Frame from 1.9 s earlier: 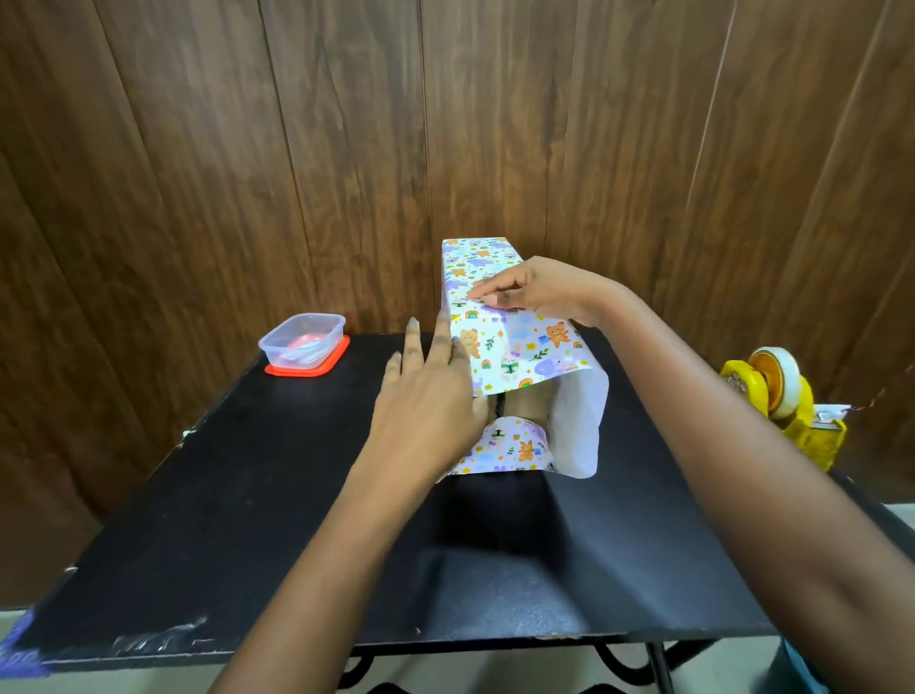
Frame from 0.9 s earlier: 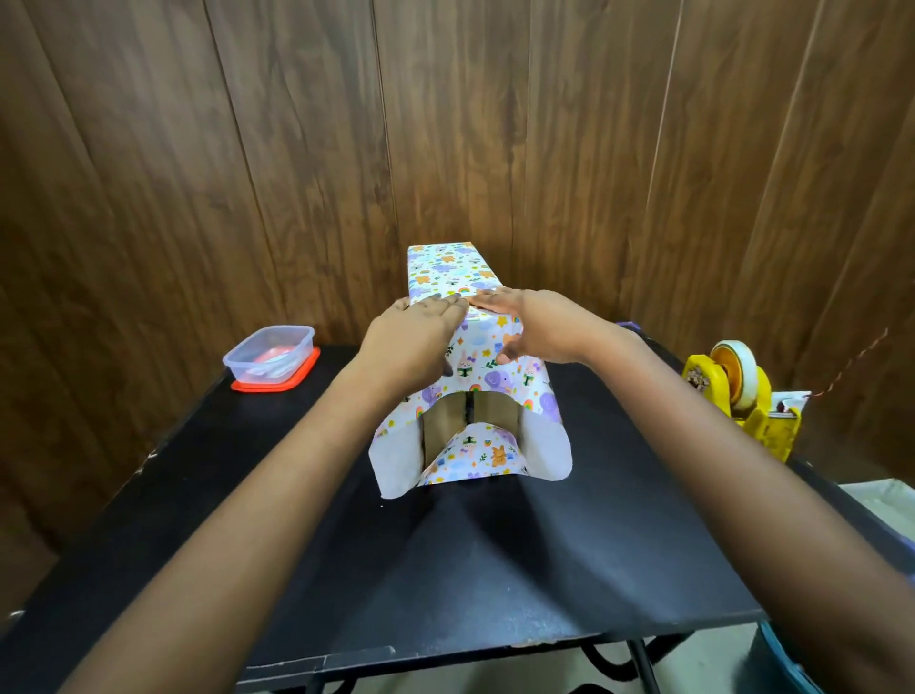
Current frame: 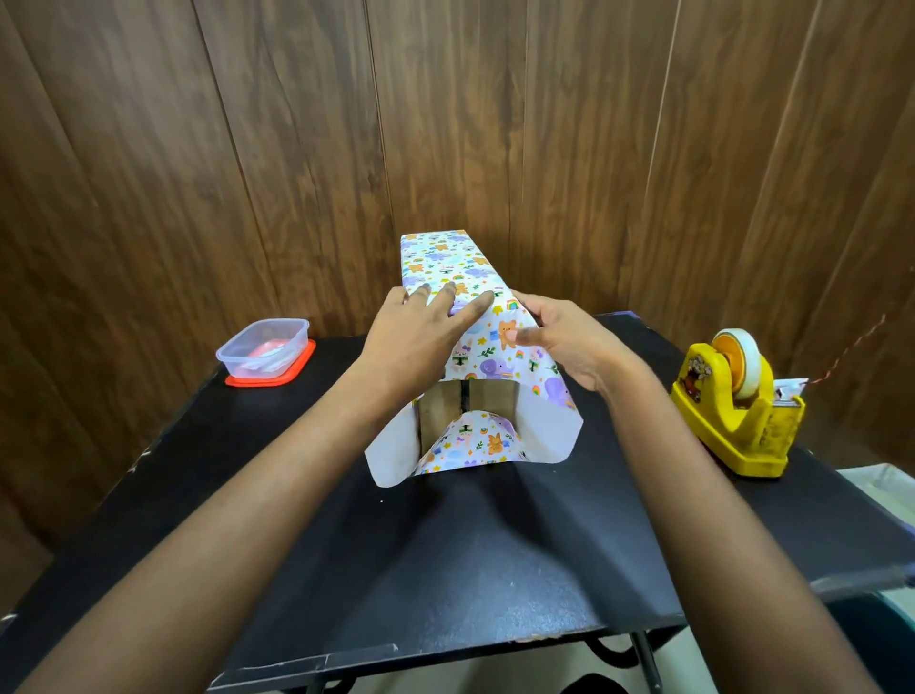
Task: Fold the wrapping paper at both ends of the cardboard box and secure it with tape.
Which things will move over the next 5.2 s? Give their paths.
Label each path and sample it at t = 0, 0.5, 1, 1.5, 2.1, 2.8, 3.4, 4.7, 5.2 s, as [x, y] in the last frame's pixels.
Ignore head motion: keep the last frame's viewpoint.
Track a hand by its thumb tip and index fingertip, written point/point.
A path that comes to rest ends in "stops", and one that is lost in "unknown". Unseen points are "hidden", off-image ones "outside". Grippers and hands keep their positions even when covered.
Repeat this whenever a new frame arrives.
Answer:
piece of clear tape: hidden hidden hidden hidden hidden [781, 405] [584, 358] [469, 384] [469, 391]
left hand: [452, 352]/[491, 276] [448, 347]/[481, 271] [447, 346]/[487, 275] [444, 356]/[486, 276] [445, 359]/[485, 277] [434, 367]/[478, 284] [450, 355]/[491, 276] [455, 356]/[491, 276] [444, 353]/[487, 278]
right hand: [501, 336]/[489, 303] [502, 316]/[490, 275] [675, 307]/[679, 302] [753, 384]/[778, 389] [788, 361]/[776, 375] [777, 403]/[771, 422] [586, 376]/[572, 383] [463, 373]/[461, 402] [475, 389]/[462, 392]

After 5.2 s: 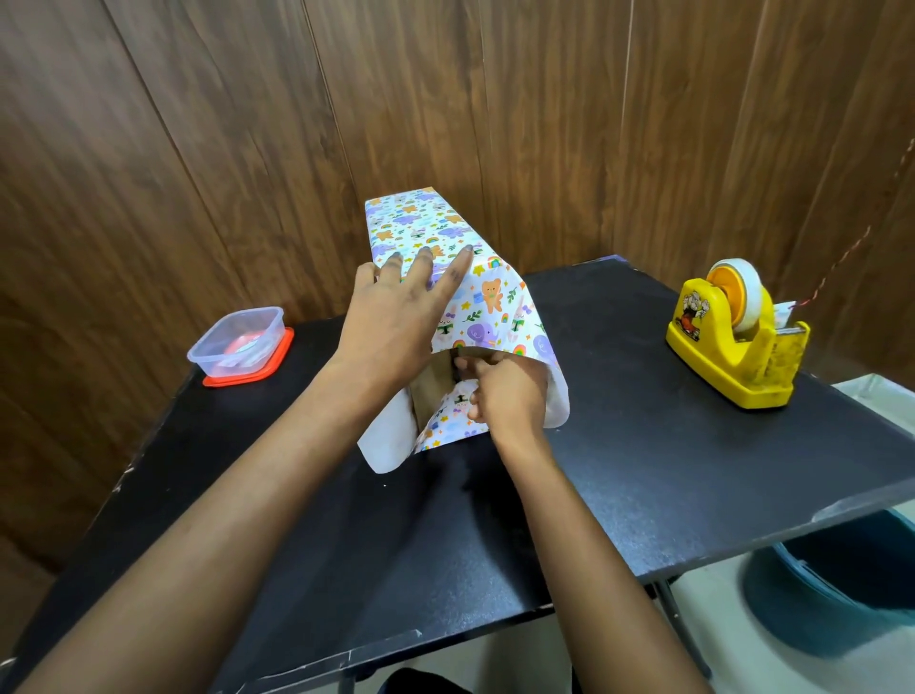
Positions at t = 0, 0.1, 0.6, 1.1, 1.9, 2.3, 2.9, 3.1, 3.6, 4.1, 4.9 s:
cardboard box in patterned wrapping paper: [455, 312] [455, 312] [456, 314] [389, 340] [453, 364] [456, 359] [450, 358] [452, 355] stops

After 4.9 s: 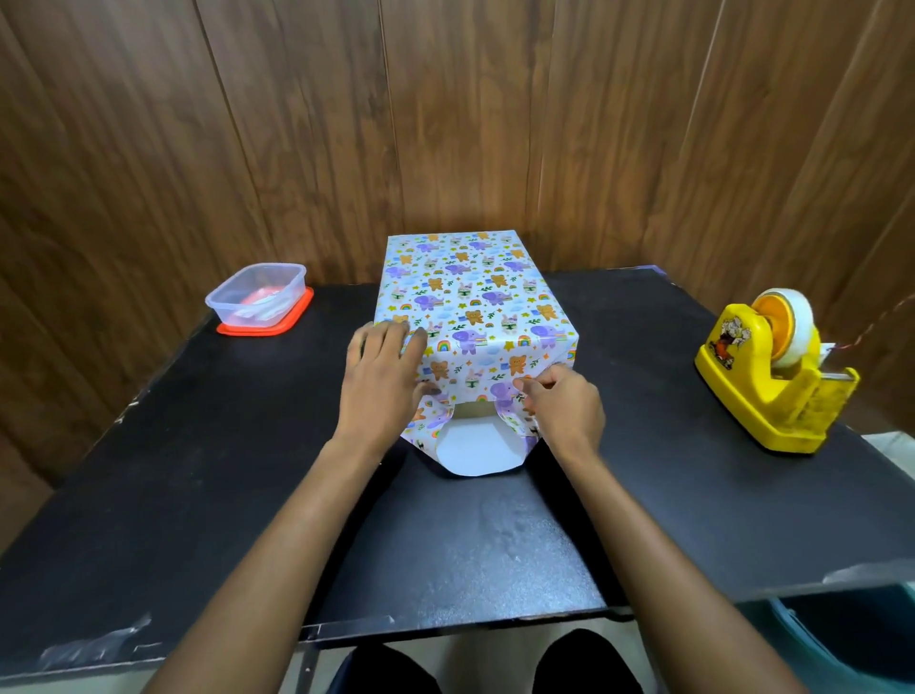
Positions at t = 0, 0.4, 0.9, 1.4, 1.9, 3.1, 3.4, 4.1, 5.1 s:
yellow tape dispenser: [773, 376] [773, 376] [773, 376] [773, 376] [773, 376] [658, 348] stops
piece of clear tape: hidden hidden hidden hidden hidden hidden hidden [681, 389] [522, 374]
left hand: [428, 392]/[411, 337] [431, 401]/[426, 334] [435, 400]/[473, 324] [426, 402]/[469, 325] [429, 400]/[473, 317] [432, 396]/[472, 321] [432, 396]/[478, 315] [436, 395]/[480, 315] [433, 389]/[472, 323]
right hand: [521, 373]/[532, 391] [521, 404]/[556, 411] [526, 367]/[547, 381] [762, 313]/[799, 322] [770, 388]/[820, 385] [686, 319]/[704, 317] [685, 344]/[691, 364] [674, 380]/[669, 387] [517, 367]/[527, 387]

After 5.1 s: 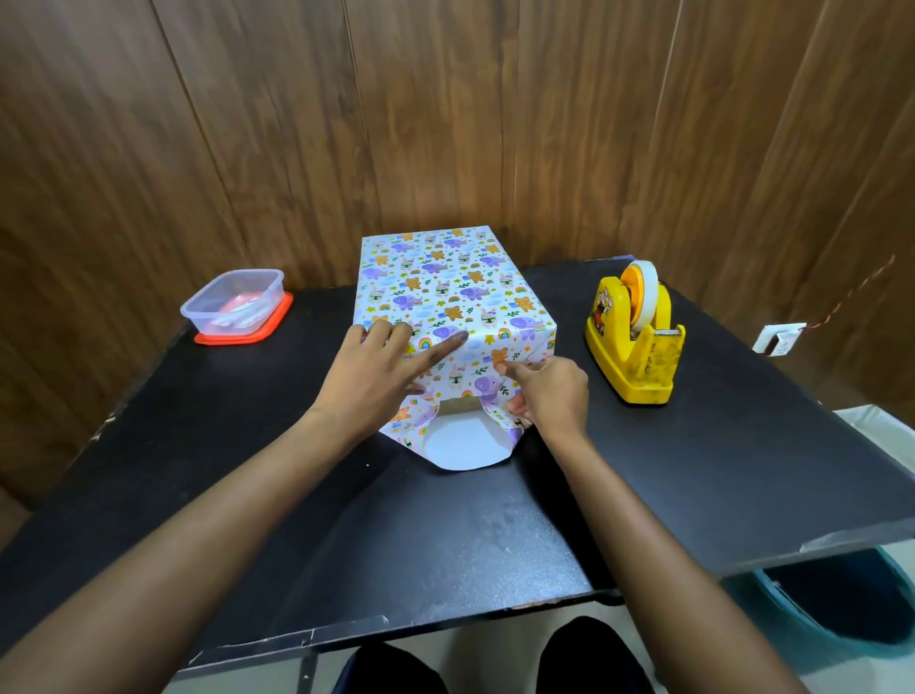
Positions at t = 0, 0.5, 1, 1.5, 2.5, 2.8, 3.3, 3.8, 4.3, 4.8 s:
piece of clear tape: hidden hidden hidden hidden [663, 339] [613, 363] [414, 393] [387, 398] [394, 399] [403, 385]
left hand: [415, 388]/[450, 320] [416, 387]/[450, 319] [415, 391]/[453, 310] [413, 396]/[440, 314] [418, 391]/[446, 303] [414, 386]/[408, 317] [391, 370]/[403, 322] stops
right hand: [498, 361]/[509, 381] [512, 367]/[542, 373] [638, 292]/[630, 311] [652, 294]/[671, 296] [661, 334]/[646, 344] [620, 359]/[610, 360] [422, 383]/[408, 391] [386, 401]/[381, 391] [396, 401]/[390, 391] [406, 387]/[400, 382]

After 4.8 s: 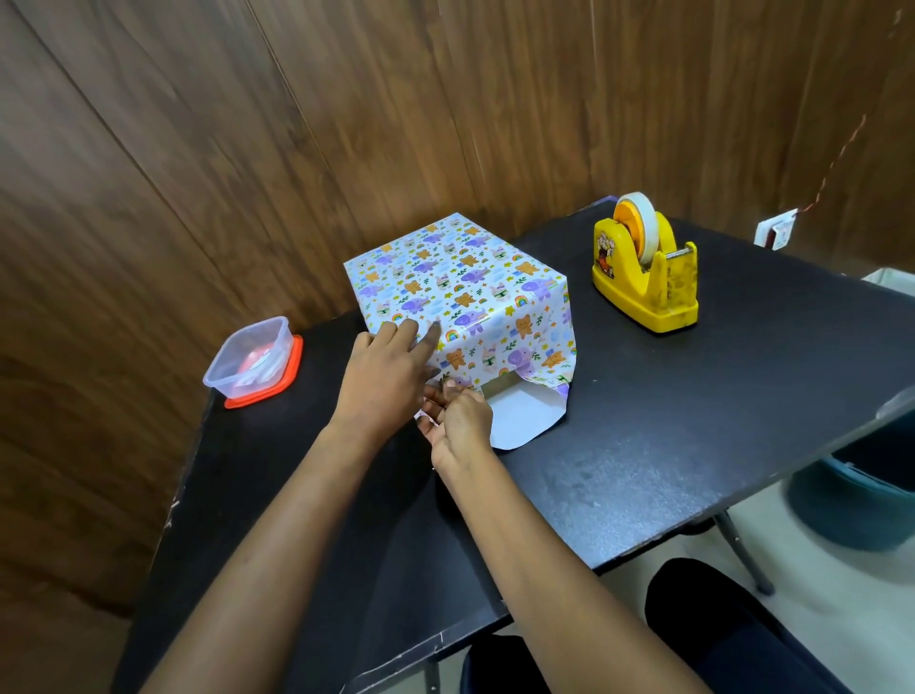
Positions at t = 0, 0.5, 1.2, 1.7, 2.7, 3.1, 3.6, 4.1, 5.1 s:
cardboard box in patterned wrapping paper: [466, 315] [467, 314] [468, 318] [468, 320] [462, 299] [426, 315] [468, 324] [471, 330] [466, 319]
left hand: [424, 375]/[426, 325] [426, 365]/[427, 322] [438, 382]/[430, 324] [423, 376]/[428, 335] [415, 352]/[427, 333] [421, 374]/[453, 355] [423, 429]/[468, 424] [398, 372]/[409, 387] [410, 369]/[415, 381]
right hand: [445, 384]/[438, 381] [445, 377]/[433, 381] [431, 375]/[398, 395] [454, 393]/[421, 414] [498, 221]/[494, 233] [451, 254]/[485, 275] [508, 321]/[491, 332] [554, 300]/[576, 355] [554, 295]/[561, 304]

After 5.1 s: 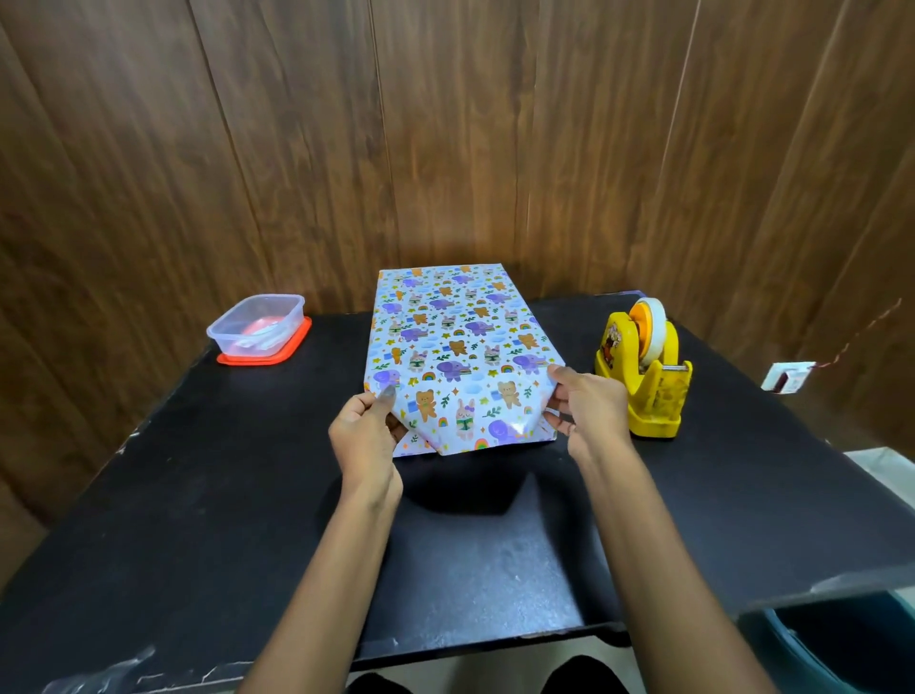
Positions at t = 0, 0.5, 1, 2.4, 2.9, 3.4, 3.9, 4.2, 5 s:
left hand: [392, 388]/[393, 402] [385, 388]/[387, 397] [404, 404]/[396, 406] [417, 430]/[397, 366] [450, 434]/[464, 358] [460, 435]/[492, 364] stops
right hand: [548, 367]/[551, 378] [541, 371]/[546, 381] [527, 391]/[527, 401] [509, 413]/[523, 431] [511, 416]/[520, 429] [509, 412]/[524, 433] [666, 341]/[686, 357] [668, 341]/[677, 339] [666, 373]/[660, 388]

